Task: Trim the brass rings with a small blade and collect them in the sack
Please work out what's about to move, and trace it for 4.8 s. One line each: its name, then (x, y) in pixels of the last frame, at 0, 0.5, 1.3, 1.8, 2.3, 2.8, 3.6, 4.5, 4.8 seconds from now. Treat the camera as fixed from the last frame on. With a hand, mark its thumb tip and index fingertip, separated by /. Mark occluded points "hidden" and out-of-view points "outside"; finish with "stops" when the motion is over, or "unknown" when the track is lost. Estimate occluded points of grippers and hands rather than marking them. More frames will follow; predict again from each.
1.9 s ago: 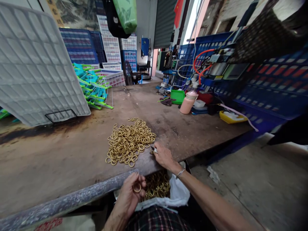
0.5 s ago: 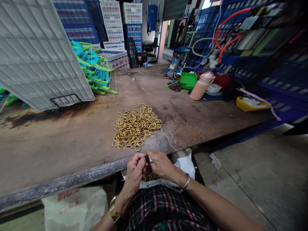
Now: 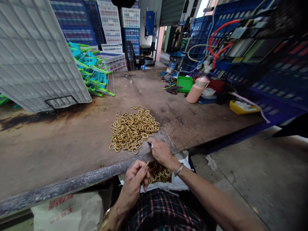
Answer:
small trimming blade: (151, 145) (151, 136) (157, 143) (155, 146) (153, 149) (151, 151) (146, 159) (154, 137) (159, 141)
brass ring: (147, 164) (138, 166) hidden hidden hidden hidden hidden hidden hidden
brass ring: hidden hidden (151, 145) (146, 152) (145, 156) (144, 158) (143, 157) (139, 165) hidden
bunch of brass rings: hidden (137, 174) hidden hidden hidden hidden hidden (137, 171) (138, 167)
left hand: (146, 165)/(146, 172) (140, 161)/(141, 161) (144, 153)/(142, 149) (146, 153)/(147, 156) (145, 156)/(147, 160) (144, 158)/(145, 163) (143, 157)/(142, 164) (139, 156)/(140, 162) (141, 153)/(142, 156)
right hand: (154, 147)/(151, 144) (153, 137)/(152, 134) (152, 143)/(153, 146) (148, 149)/(151, 154) (147, 151)/(148, 157) (145, 154)/(146, 158) (150, 162)/(145, 160) (158, 137)/(157, 136) (155, 141)/(154, 144)

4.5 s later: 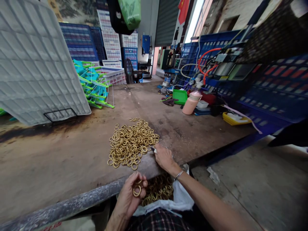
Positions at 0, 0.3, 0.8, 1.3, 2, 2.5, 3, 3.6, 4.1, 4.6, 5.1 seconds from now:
small trimming blade: (154, 150) (158, 154) (152, 164) (151, 164) (147, 171) (152, 147) (154, 147) (152, 158) (153, 164) (154, 163) (149, 175)
brass ring: hidden (152, 155) (143, 171) (143, 171) (144, 174) (142, 176) hidden hidden hidden hidden hidden
brass ring: hidden hidden hidden hidden hidden hidden (151, 151) (145, 167) (145, 170) (146, 172) (147, 173)
left hand: (139, 172)/(140, 178) (141, 169)/(142, 172) (141, 169)/(141, 175) (144, 172)/(144, 178) (146, 176)/(145, 184) (142, 173)/(143, 179) (140, 169)/(140, 174) (145, 170)/(146, 170) (145, 171)/(145, 177) stops
right hand: (157, 150)/(156, 149) (155, 155)/(154, 157) (145, 167)/(148, 171) (146, 166)/(148, 173) (151, 174)/(147, 173) (152, 148)/(153, 146) (155, 149)/(152, 148) (146, 164)/(145, 165) (147, 169)/(148, 172) (149, 169)/(147, 172) (153, 179)/(148, 176)

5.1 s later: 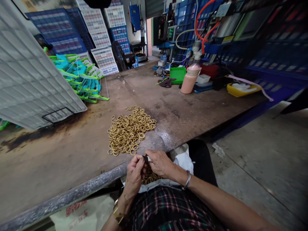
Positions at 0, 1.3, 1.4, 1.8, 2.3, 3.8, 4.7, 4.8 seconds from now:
small trimming blade: (148, 158) (142, 137) (142, 137) (146, 134) (147, 144) (145, 156) (143, 136) (143, 136)
brass ring: (144, 157) (136, 162) hidden hidden hidden hidden hidden hidden
brass ring: hidden hidden hidden (143, 137) (140, 153) (140, 154) (138, 159) (139, 160)
left hand: (143, 157)/(143, 162) (138, 157)/(140, 163) (139, 158)/(140, 160) (137, 157)/(137, 159) unknown
right hand: (151, 162)/(147, 160) (143, 138)/(142, 133) (144, 138)/(142, 133) (147, 136)/(143, 134) (142, 153)/(141, 150) (148, 159)/(144, 158) (142, 137)/(143, 134) (143, 137)/(143, 134)

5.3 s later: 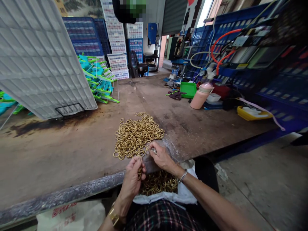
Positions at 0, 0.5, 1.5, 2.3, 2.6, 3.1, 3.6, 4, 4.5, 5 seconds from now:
small trimming blade: (154, 150) (152, 156) (148, 162) (150, 145) (152, 146) (154, 150) (152, 155) (155, 156) (150, 163) (149, 164)
brass ring: (147, 151) (145, 159) (146, 160) (143, 164) hidden hidden hidden hidden hidden hidden
brass ring: hidden (150, 146) (150, 146) (150, 148) (150, 149) (147, 160) (147, 160) (147, 161) stops
left hand: (143, 159)/(142, 161) (145, 159)/(145, 164) (145, 160)/(145, 167) (143, 161)/(142, 164) (143, 162)/(143, 162) (146, 161)/(146, 157) (147, 160)/(147, 164) (146, 162)/(146, 166) (146, 161)/(146, 167) (146, 163)/(145, 170)
right hand: (150, 149)/(149, 150) (145, 156)/(147, 159) (151, 165)/(147, 162) (149, 147)/(150, 144) (152, 148)/(150, 146) (148, 156)/(148, 156) (146, 157)/(150, 162) (150, 155)/(150, 161) (153, 165)/(149, 164) (153, 166)/(149, 165)

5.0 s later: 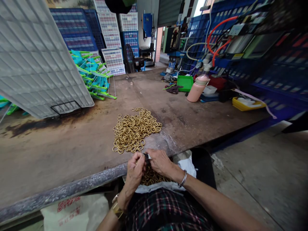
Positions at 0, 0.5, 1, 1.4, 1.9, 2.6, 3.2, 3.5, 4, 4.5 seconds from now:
small trimming blade: (148, 157) (150, 152) (148, 161) (148, 161) (143, 147) (145, 145) (156, 144) (161, 149) (156, 157) (157, 153)
brass ring: (145, 154) (153, 163) (144, 160) (145, 160) hidden hidden hidden hidden hidden hidden
brass ring: hidden hidden hidden hidden hidden hidden (150, 147) (152, 158) (149, 160) (149, 160)
left hand: (144, 155)/(144, 162) (152, 163)/(151, 171) (145, 160)/(145, 168) (146, 162)/(144, 170) (146, 170)/(147, 173) (144, 170)/(143, 171) (145, 163)/(143, 161) (150, 160)/(148, 156) (148, 159)/(144, 158) (150, 160)/(150, 162)
right hand: (152, 158)/(148, 157) (154, 155)/(150, 154) (152, 164)/(148, 162) (152, 163)/(148, 162) (145, 149)/(143, 144) (146, 145)/(144, 142) (151, 145)/(151, 147) (153, 153)/(155, 156) (151, 157)/(149, 158) (150, 154)/(150, 159)

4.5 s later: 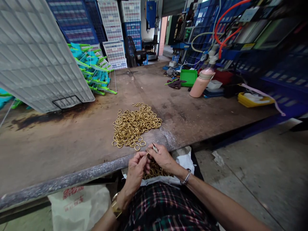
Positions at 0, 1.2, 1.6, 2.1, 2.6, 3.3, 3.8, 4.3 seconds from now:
small trimming blade: (155, 148) (147, 156) (147, 157) (144, 143) (147, 141) (150, 147) stops
brass ring: (147, 155) (144, 154) (144, 155) (139, 159) (136, 161) hidden hidden hidden
brass ring: (142, 144) (142, 144) (142, 144) (141, 141) (140, 139) (142, 151) (144, 152) (144, 153)
left hand: (148, 155)/(148, 156) (143, 155)/(143, 160) (143, 156)/(143, 162) (139, 155)/(141, 159) (137, 149)/(137, 155) (144, 150)/(145, 156) (143, 152)/(143, 157) (143, 154)/(142, 159)
right hand: (148, 149)/(149, 154) (151, 158)/(146, 156) (151, 159)/(146, 157) (146, 144)/(146, 141) (147, 142)/(145, 142) (143, 147)/(146, 153) stops

